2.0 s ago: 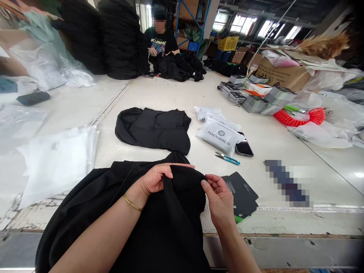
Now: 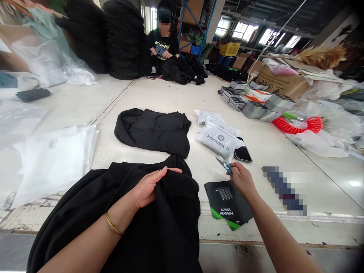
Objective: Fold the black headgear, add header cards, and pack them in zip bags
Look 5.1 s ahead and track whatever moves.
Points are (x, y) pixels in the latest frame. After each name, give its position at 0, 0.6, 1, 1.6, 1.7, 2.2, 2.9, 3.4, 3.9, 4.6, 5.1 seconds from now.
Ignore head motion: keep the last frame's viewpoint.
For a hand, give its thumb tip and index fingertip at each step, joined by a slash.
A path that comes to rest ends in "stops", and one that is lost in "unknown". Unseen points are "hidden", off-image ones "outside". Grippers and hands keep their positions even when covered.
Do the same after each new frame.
black fabric headgear: (175, 211) (173, 216) (173, 215) (173, 216) (172, 217) (172, 218) (170, 218) (170, 217) stops
teal thread snips: (225, 165) (189, 184) (187, 183) (193, 183) (189, 184) (183, 182) (182, 181) (184, 180) (179, 180) (173, 180) (180, 177)
right hand: (231, 166)/(226, 167) (191, 189)/(190, 182) (191, 189)/(190, 182) (197, 188)/(196, 178) (194, 189)/(194, 181) (188, 186)/(189, 179) (187, 185)/(189, 177) (190, 184)/(190, 176) (187, 184)/(187, 175) (181, 183)/(183, 175) (186, 181)/(187, 173)

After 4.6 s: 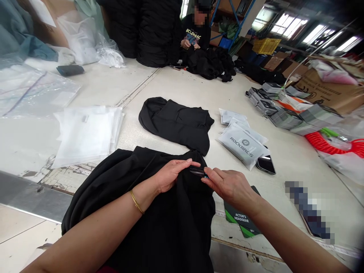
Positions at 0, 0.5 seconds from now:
teal thread snips: (202, 174) (212, 174)

